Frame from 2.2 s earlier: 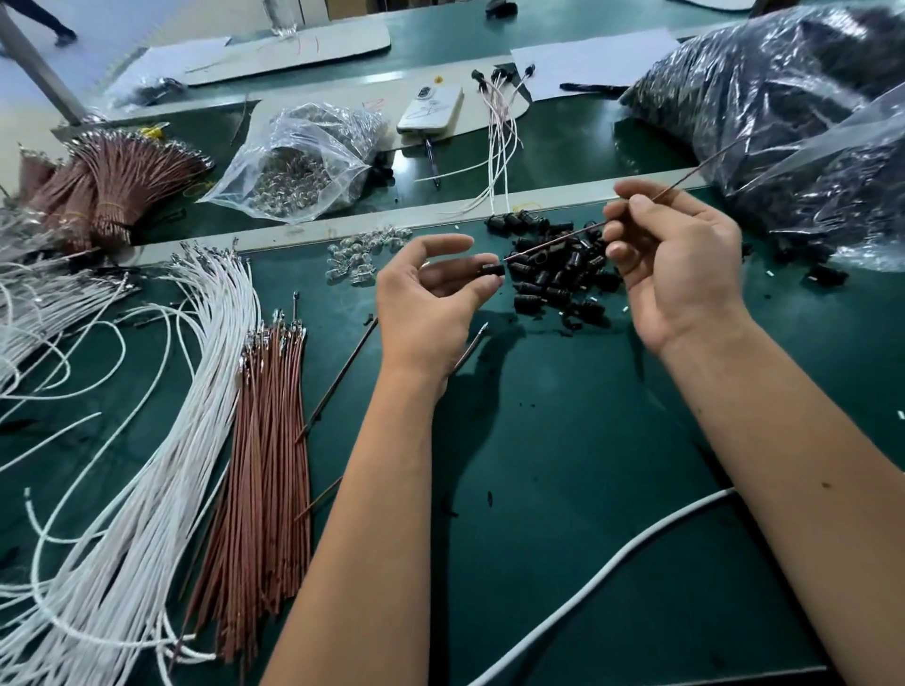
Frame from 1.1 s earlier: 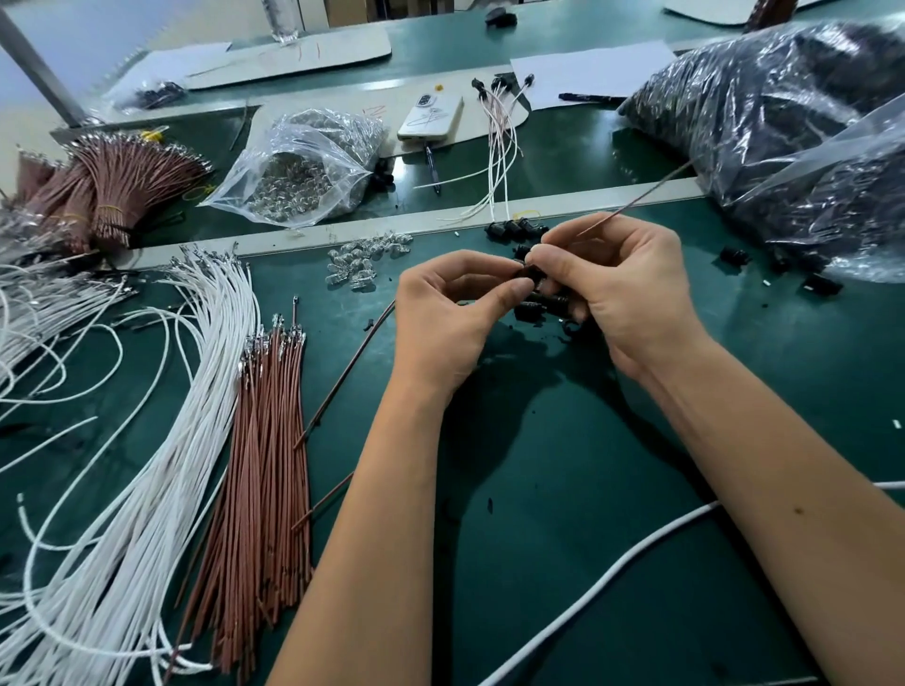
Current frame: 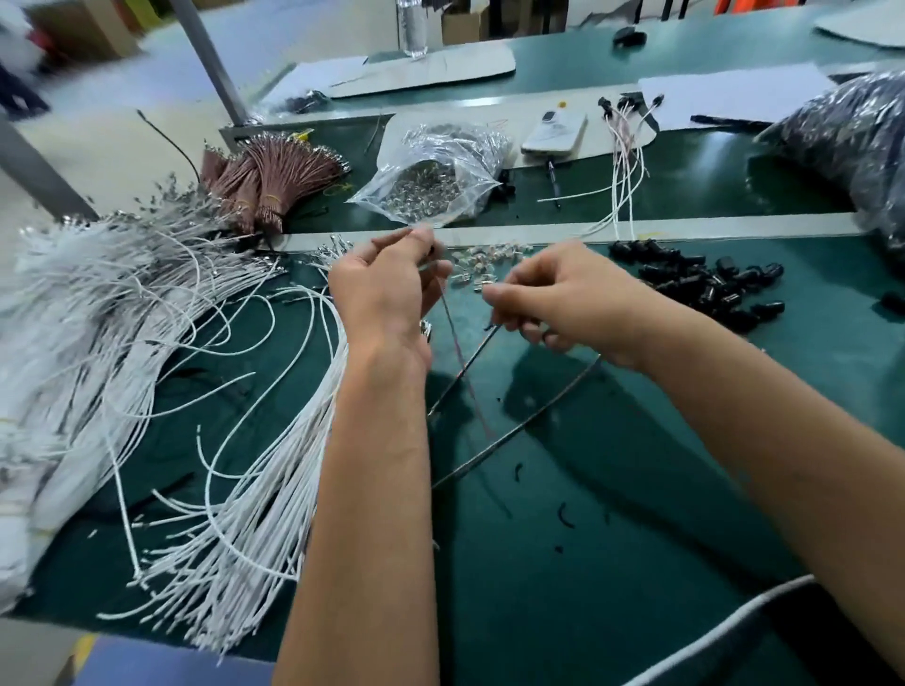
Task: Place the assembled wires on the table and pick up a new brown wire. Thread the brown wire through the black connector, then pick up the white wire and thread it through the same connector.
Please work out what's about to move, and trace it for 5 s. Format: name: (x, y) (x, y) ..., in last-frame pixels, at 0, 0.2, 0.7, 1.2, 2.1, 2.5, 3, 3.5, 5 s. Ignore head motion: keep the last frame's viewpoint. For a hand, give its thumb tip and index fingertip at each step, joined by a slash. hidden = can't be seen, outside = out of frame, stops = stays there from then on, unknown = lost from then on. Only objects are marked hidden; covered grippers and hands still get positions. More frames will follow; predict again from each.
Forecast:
brown wire: (455, 339) (428, 359) (364, 406) (343, 362) (525, 385) (608, 396) (584, 391) (597, 374) (561, 401)
black connector: hidden hidden hidden hidden hidden (631, 271) (635, 291) (645, 278) (667, 280)
white wire: hidden hidden hidden (361, 278) (663, 237) (717, 246) (826, 194) outside (895, 218)
left hand: (428, 234)/(427, 235) (353, 281)/(350, 279) (326, 294)/(323, 288) (322, 268)/(316, 261) (650, 263)/(639, 256) (643, 285)/(626, 270) (643, 319)/(629, 291) (652, 308)/(639, 278) (664, 308)/(644, 270)
right hand: (481, 297)/(502, 329) (365, 276)/(408, 288) (336, 291)/(350, 286) (358, 208)/(358, 214) (644, 326)/(649, 346) (696, 263)/(701, 275) (772, 220)/(792, 206) (830, 191)/(874, 194) (716, 246)/(734, 246)

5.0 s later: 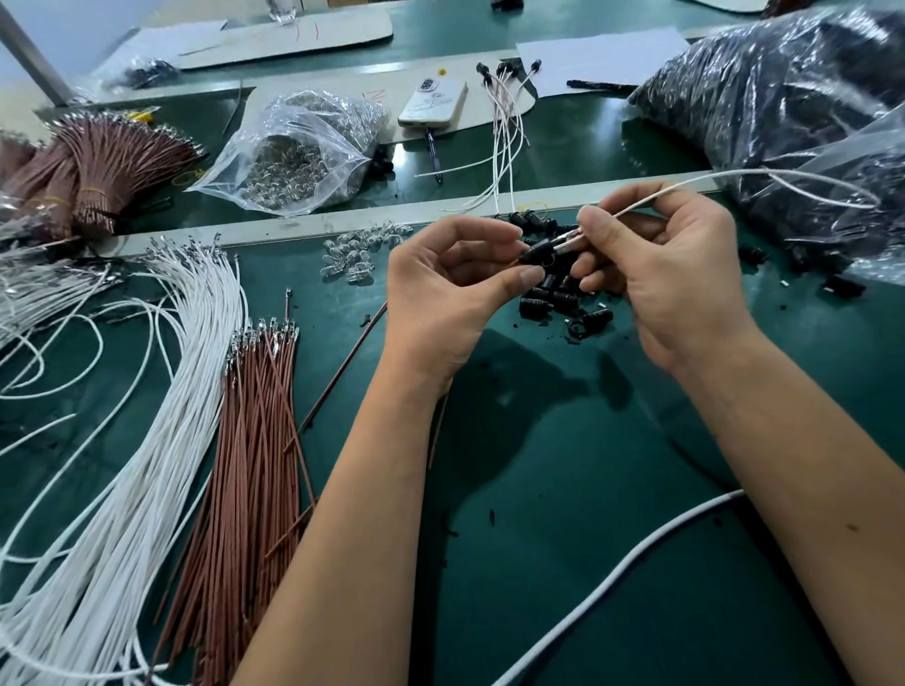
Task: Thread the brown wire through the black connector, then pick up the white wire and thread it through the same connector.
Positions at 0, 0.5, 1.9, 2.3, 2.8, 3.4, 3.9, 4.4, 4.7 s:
brown wire: (445, 396) (483, 360) (490, 375) (503, 381) (493, 372) (493, 358) (503, 354) (498, 355) (506, 340)
black connector: (537, 255) (551, 243) (567, 259) (567, 256) (564, 258) (569, 256) (550, 254) (577, 266) (561, 246)
white wire: (735, 173) (718, 194) (711, 128) (672, 152) (610, 200) (596, 230) (545, 302) (541, 338) (526, 361)
left hand: (538, 284)/(513, 246) (543, 273)/(531, 262) (554, 288)/(547, 271) (559, 291)/(550, 268) (554, 290)/(551, 269) (552, 290)/(552, 267) (547, 291)/(544, 268) (561, 295)/(560, 276) (551, 278)/(549, 258)
right hand: (581, 214)/(599, 212) (587, 201)/(597, 203) (617, 178)/(571, 216) (648, 166)/(616, 187) (583, 212)/(561, 239) (625, 187)/(597, 212) (611, 199)/(590, 220) (619, 184)/(614, 226) (579, 206)/(568, 237)

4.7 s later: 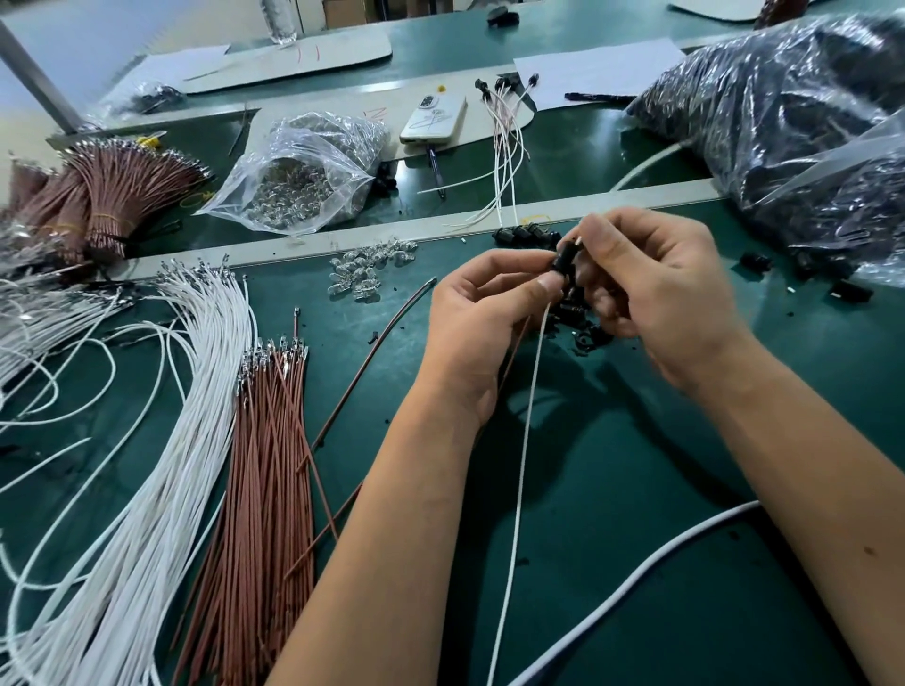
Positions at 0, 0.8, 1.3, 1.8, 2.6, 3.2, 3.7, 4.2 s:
brown wire: (513, 354) (541, 376) (539, 403) (523, 395) (522, 386) (518, 383) (518, 386) (521, 396)
black connector: (566, 260) (536, 255) (526, 277) (510, 274) (523, 271) (523, 268) (526, 275) (520, 282)
white wire: (534, 375) (555, 397) (563, 445) (555, 450) (544, 448) (560, 446) (564, 448) (570, 451)
left hand: (556, 291)/(554, 272) (537, 264)/(527, 243) (527, 257)/(523, 255) (508, 253)/(507, 250) (524, 255)/(524, 247) (522, 254)/(521, 238) (528, 259)/(524, 241) (520, 266)/(515, 254)
right hand: (583, 221)/(573, 251) (516, 306)/(532, 322) (517, 321)/(542, 340) (516, 308)/(517, 327) (523, 301)/(525, 306) (518, 297)/(516, 310) (523, 306)/(521, 318) (527, 312)/(516, 327)

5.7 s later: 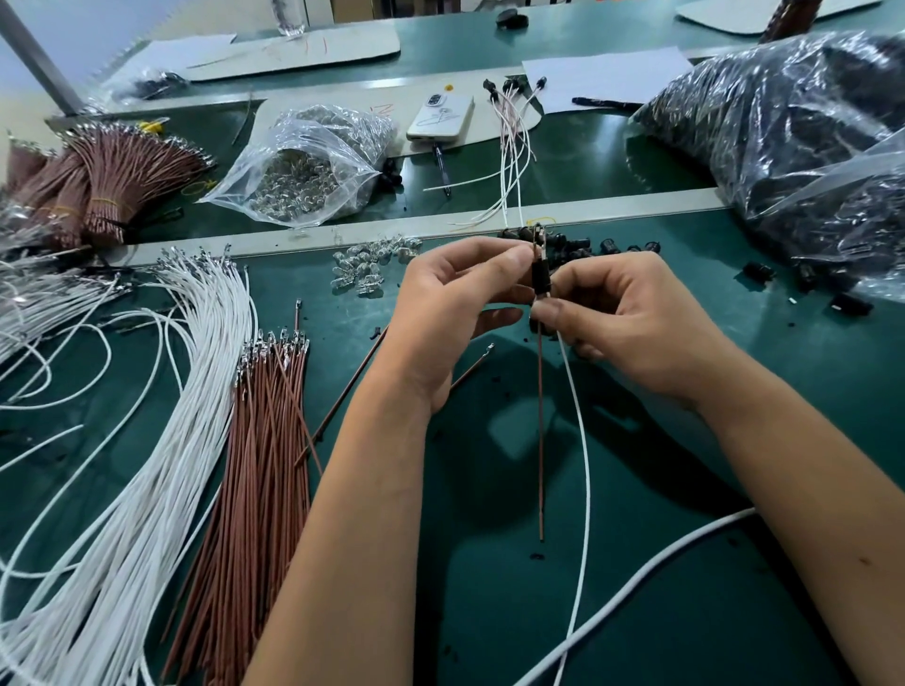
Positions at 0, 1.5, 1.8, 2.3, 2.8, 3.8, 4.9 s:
brown wire: (540, 396) (567, 402) (598, 390) (594, 382) (573, 385) (573, 386) (566, 391)
black connector: (540, 276) (538, 276) (539, 272) (539, 251) (554, 255) (550, 253) (550, 264)
left hand: (526, 259)/(536, 260) (536, 278)/(531, 250) (537, 274)/(531, 249) (540, 270)/(533, 237) (556, 288)/(546, 244) (558, 287)/(542, 252) (540, 259)/(538, 246)
right hand: (534, 305)/(545, 321) (535, 306)/(536, 314) (540, 311)/(546, 316) (549, 309)/(546, 313) (549, 288)/(556, 278) (545, 290)/(548, 295) (546, 284)/(544, 296)

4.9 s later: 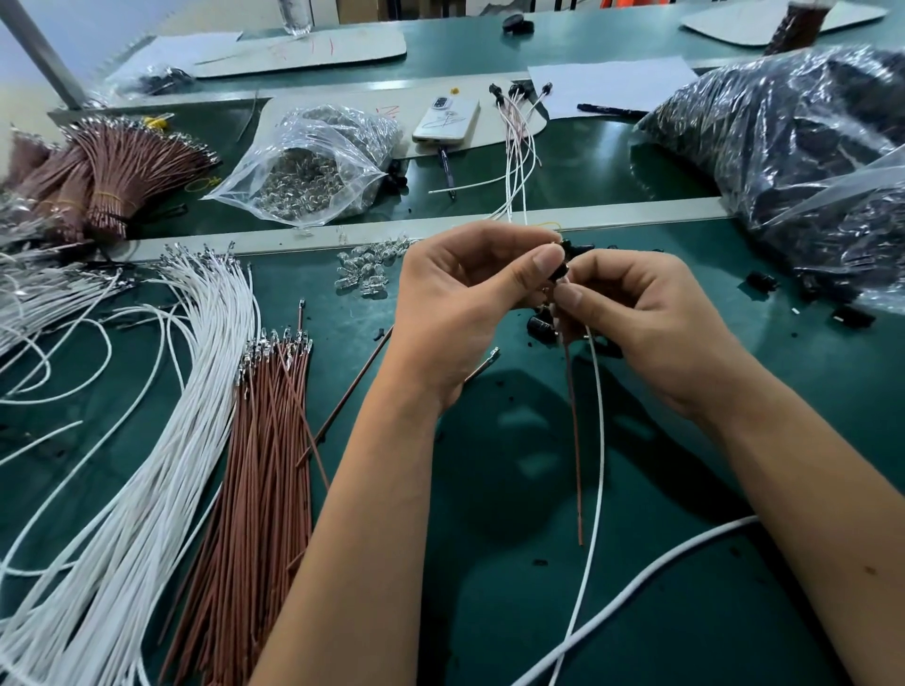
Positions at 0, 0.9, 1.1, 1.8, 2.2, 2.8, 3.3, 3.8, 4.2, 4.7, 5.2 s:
brown wire: (571, 396) (596, 395) (597, 396) (582, 386) (580, 389) (566, 380) (560, 389) (562, 393) (565, 394) (556, 394) (551, 398)
black connector: (557, 269) (547, 277) (545, 270) (538, 276) (546, 274) (520, 271) (532, 282) (534, 281) (544, 287) (541, 293) (546, 295)
white wire: (602, 460) (627, 465) (626, 466) (615, 462) (612, 458) (598, 459) (595, 458) (595, 456) (598, 458) stops
left hand: (548, 263)/(546, 250) (547, 278)/(537, 269) (533, 260)/(533, 265) (520, 253)/(515, 260) (536, 262)/(526, 261) (510, 254)/(506, 239) (524, 262)/(515, 247) (530, 264)/(522, 252) (543, 274)/(534, 256) (547, 276)/(539, 267) (554, 275)/(553, 264)
right hand: (554, 289)/(551, 301) (558, 289)/(569, 266) (558, 291)/(575, 267) (549, 294)/(546, 293) (553, 292)/(560, 260) (540, 304)/(544, 309) (541, 297)/(542, 311) (529, 306)/(537, 310) (538, 313)/(541, 313) (532, 319)/(535, 318) (535, 321)/(530, 318)

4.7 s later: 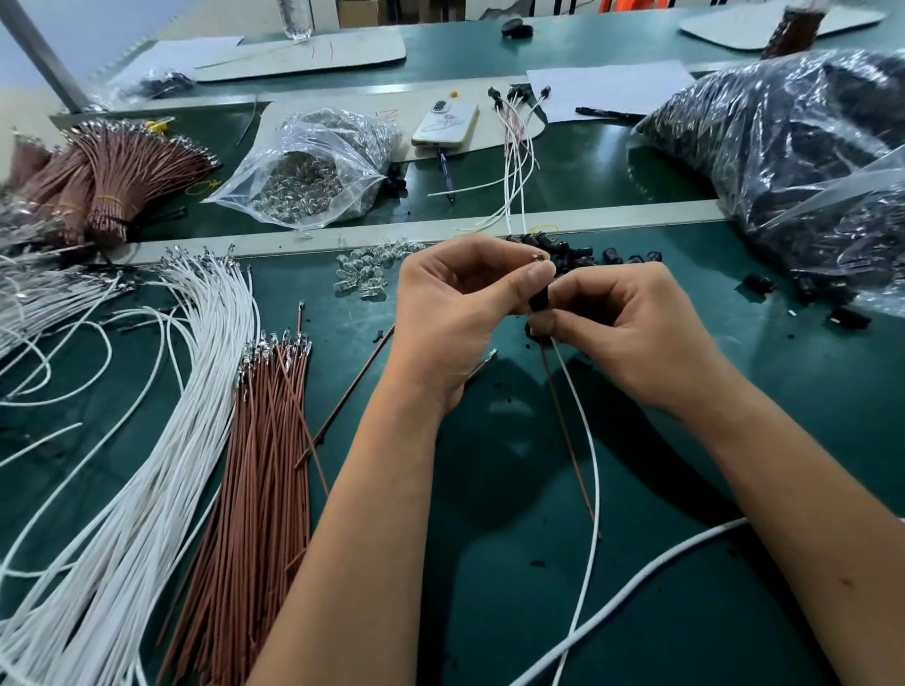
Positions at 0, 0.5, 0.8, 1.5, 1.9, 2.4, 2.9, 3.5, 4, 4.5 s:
black connector: (539, 296) (544, 297) (546, 296) (553, 295) (553, 285) (556, 287) (559, 293) (566, 293) (554, 286) (555, 291)
white wire: (594, 464) (596, 465) (596, 465) (591, 463) (590, 463) (593, 476) (592, 485) (586, 487) (583, 483) (591, 486)
left hand: (544, 279)/(537, 269) (552, 278)/(550, 266) (556, 281)/(554, 266) (557, 284)/(552, 266) (570, 307)/(555, 261) (575, 322)/(551, 296) (579, 321)/(562, 290) (585, 323)/(571, 284) (573, 312)/(566, 274) (575, 317)/(566, 274)
right hand: (530, 321)/(534, 320) (533, 323)/(528, 320) (536, 321)/(525, 312) (535, 322)/(531, 317) (537, 318)/(535, 324) (538, 314)/(544, 326) (537, 317)/(561, 339) (546, 316)/(545, 320) (568, 295)/(564, 306) (569, 304)/(587, 321)

